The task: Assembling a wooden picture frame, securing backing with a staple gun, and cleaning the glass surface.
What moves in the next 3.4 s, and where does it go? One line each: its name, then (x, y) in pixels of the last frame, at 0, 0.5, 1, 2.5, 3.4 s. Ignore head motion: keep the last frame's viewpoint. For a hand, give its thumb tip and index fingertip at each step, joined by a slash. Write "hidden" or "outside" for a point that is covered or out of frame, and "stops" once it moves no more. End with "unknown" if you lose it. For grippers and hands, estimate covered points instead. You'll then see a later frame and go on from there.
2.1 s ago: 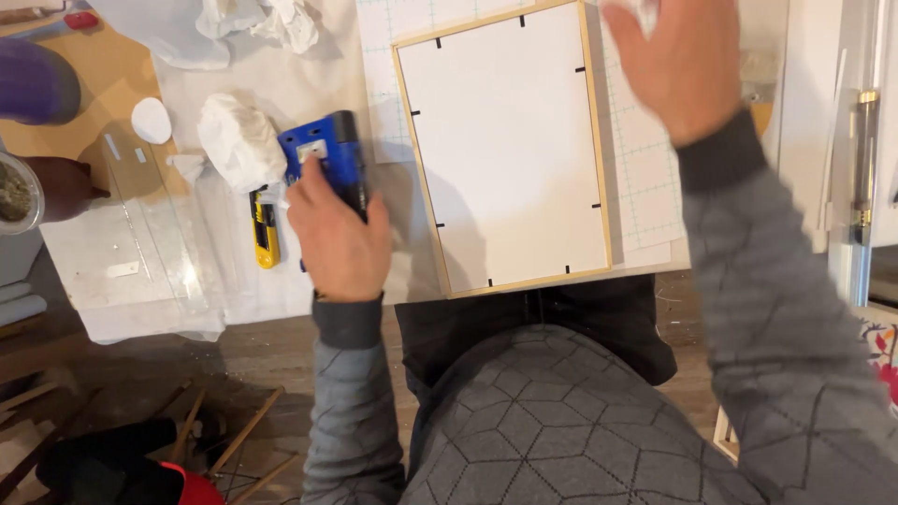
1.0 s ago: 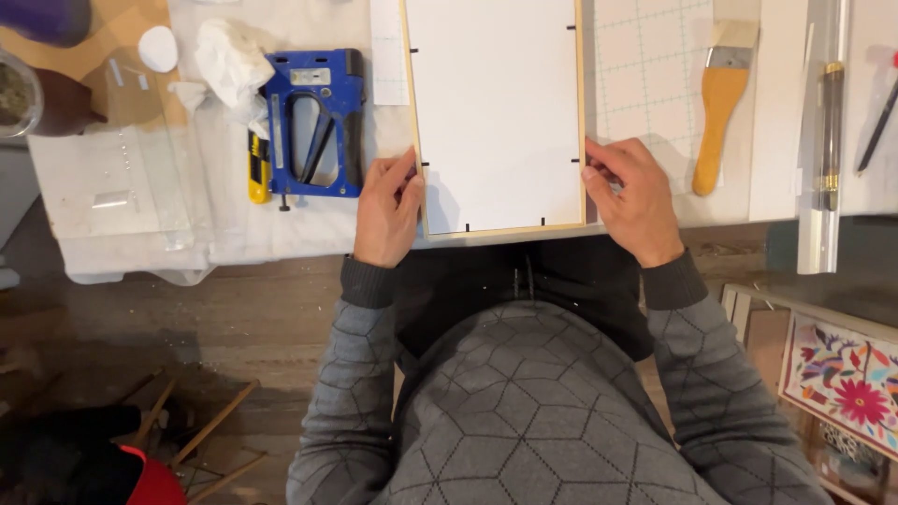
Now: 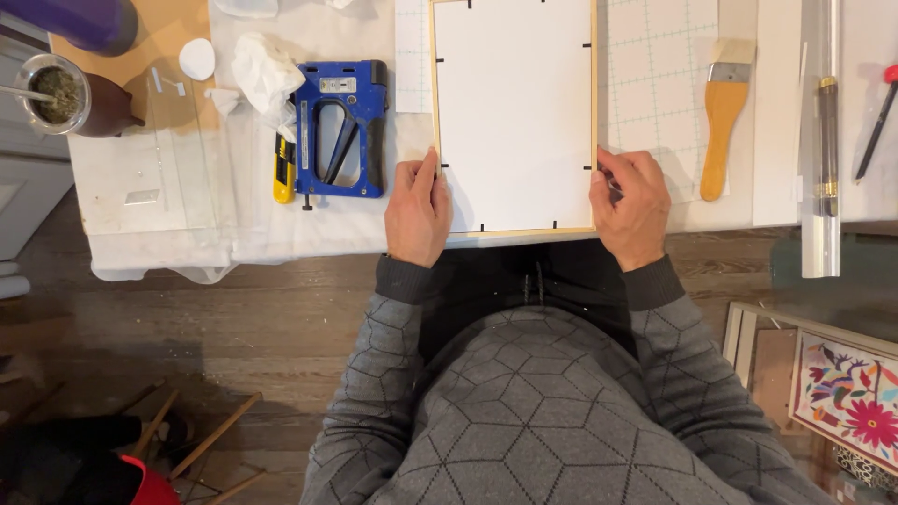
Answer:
wooden framed picture of pink figure on green: (515, 112) (516, 110) (528, 124) (472, 92) (683, 79)
left hand: (442, 180)/(434, 148) (442, 178)/(431, 149) (434, 165)/(439, 154) (383, 127)/(390, 92) (568, 96)/(574, 67)
right hand: (596, 173)/(598, 150) (601, 165)/(603, 141) (619, 146)/(613, 140) (618, 212)/(576, 197) (656, 247)/(663, 210)

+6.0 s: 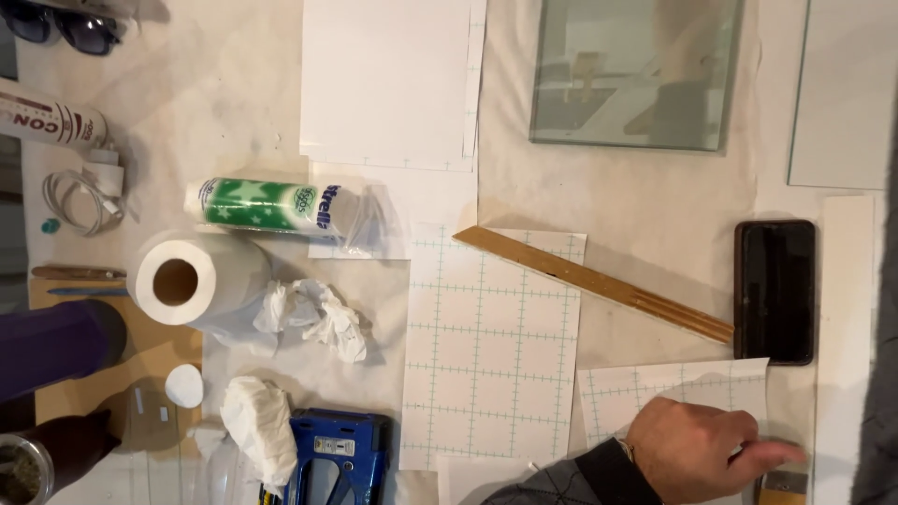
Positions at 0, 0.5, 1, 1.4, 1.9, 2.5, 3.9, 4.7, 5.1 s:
sheet of grid paper: (659, 393) (659, 393) (659, 393) (659, 393) (659, 393) (662, 439) (673, 482) stops
flat brush with yellow handle: (786, 484) (786, 484) (786, 484) (786, 484) (786, 484) outside outside outside outside
left hand: (787, 462)/(722, 466) (785, 455)/(726, 447) (764, 417)/(720, 416) (770, 427)/(720, 431) outside outside outside outside outside

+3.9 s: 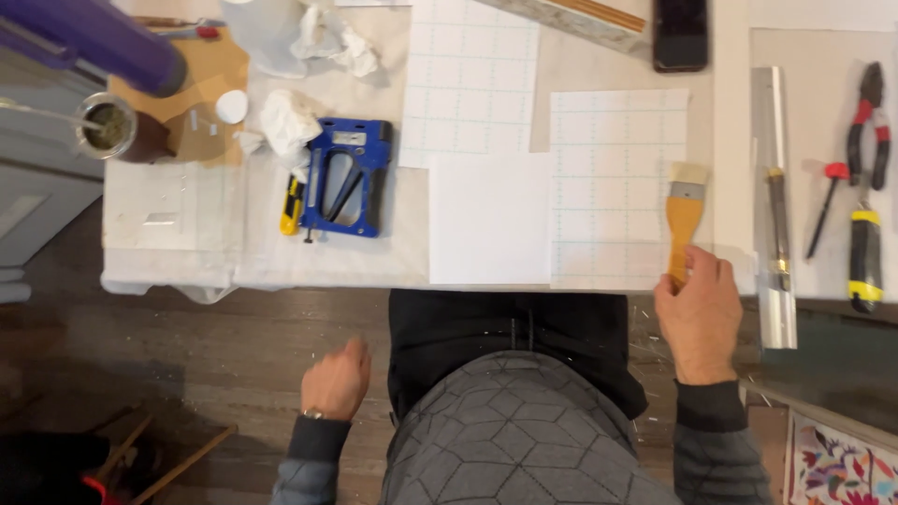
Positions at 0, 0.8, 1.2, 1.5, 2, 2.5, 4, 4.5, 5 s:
left hand: (367, 359)/(357, 352) (359, 206)/(357, 176) (464, 244)/(445, 209) (464, 241)/(445, 208) (459, 239)/(441, 207) (460, 78)/(458, 73) (463, 53)/(458, 34) (468, 57)/(468, 40) (473, 54)/(476, 32)
right hand: (665, 277)/(687, 251) (671, 267)/(696, 243) (604, 114)/(604, 103) (572, 65)/(575, 69) (616, 301)/(617, 301) (603, 221)/(605, 202) outside (550, 189)/(561, 166) (571, 238)/(599, 193)

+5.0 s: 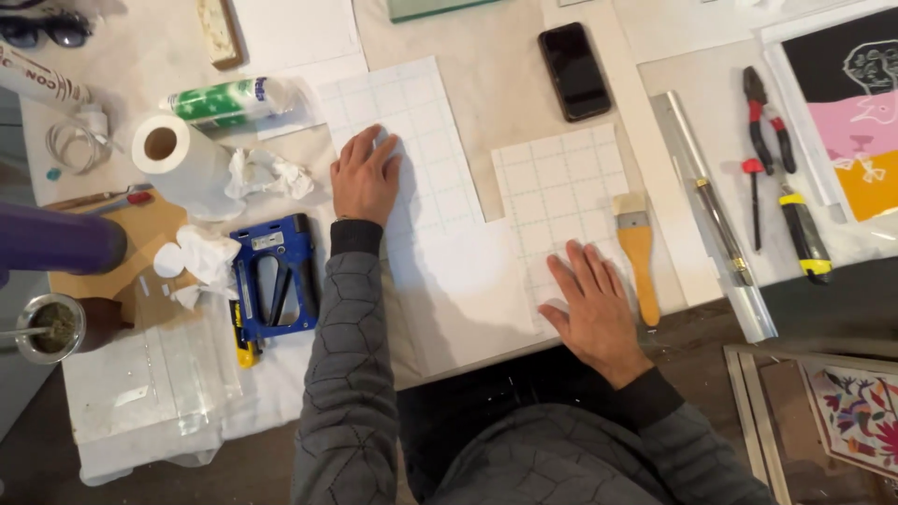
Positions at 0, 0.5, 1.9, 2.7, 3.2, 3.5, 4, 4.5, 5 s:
left hand: (397, 159)/(394, 139) (404, 162)/(394, 133) (442, 303)/(424, 271) (420, 332)/(400, 312) (416, 335)/(396, 318) (398, 347)/(373, 335) outside outside outside
right hand: (541, 306)/(553, 257) (540, 310)/(552, 262) (546, 311)/(558, 264) (557, 290)/(563, 262) (550, 298)/(567, 247) (520, 294)/(537, 244) outside outside outside

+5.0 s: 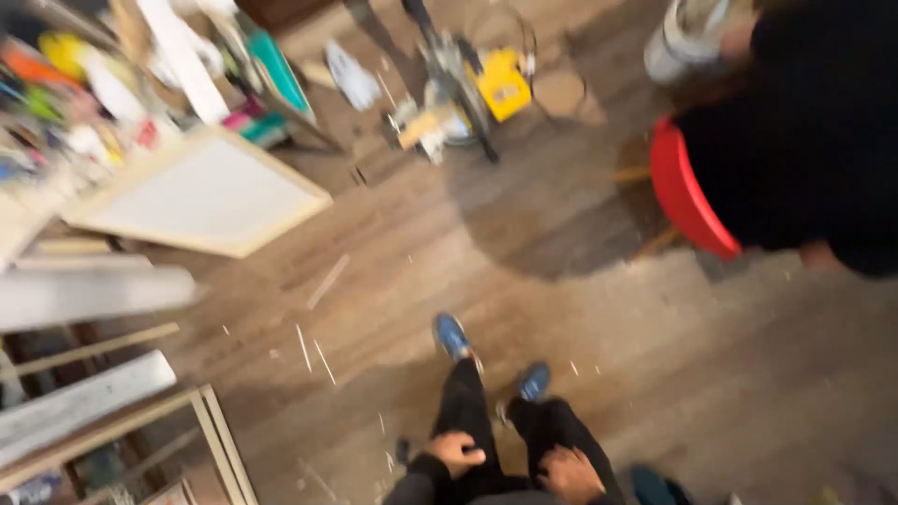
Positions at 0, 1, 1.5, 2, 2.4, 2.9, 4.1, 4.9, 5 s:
right hand: (539, 472)/(542, 455) (624, 145)/(622, 144) (650, 24)/(652, 26) outside outside outside outside outside outside

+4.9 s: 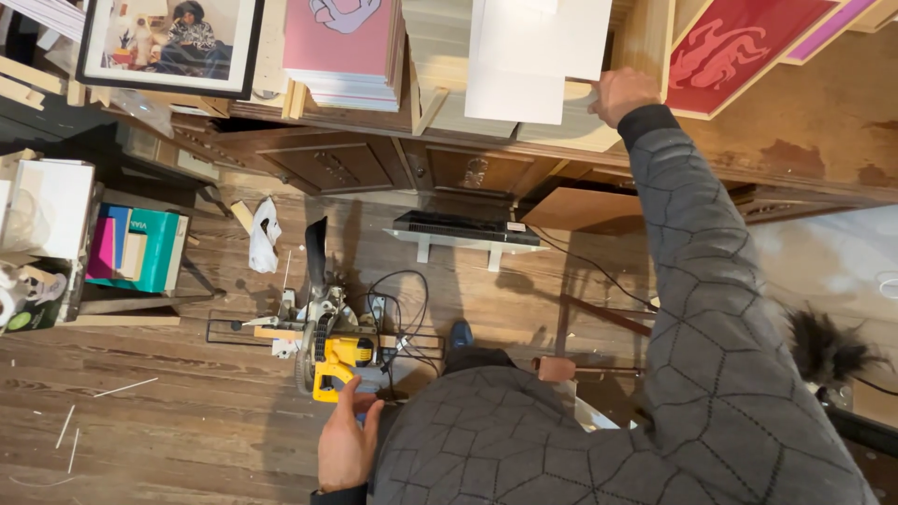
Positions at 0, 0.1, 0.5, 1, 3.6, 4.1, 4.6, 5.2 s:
bunch of empty wooden frames: (643, 49) (642, 51) (644, 48) (653, 46) hidden hidden hidden outside
loose white paper sheets: (530, 56) (530, 56) (530, 56) (530, 56) (556, 28) (559, 39) hidden hidden
left hand: (377, 404)/(357, 379) (378, 404)/(357, 379) (378, 405)/(357, 379) (378, 403)/(358, 378) (549, 141)/(557, 23) (549, 94)/(532, 21) (384, 369)/(368, 344) outside

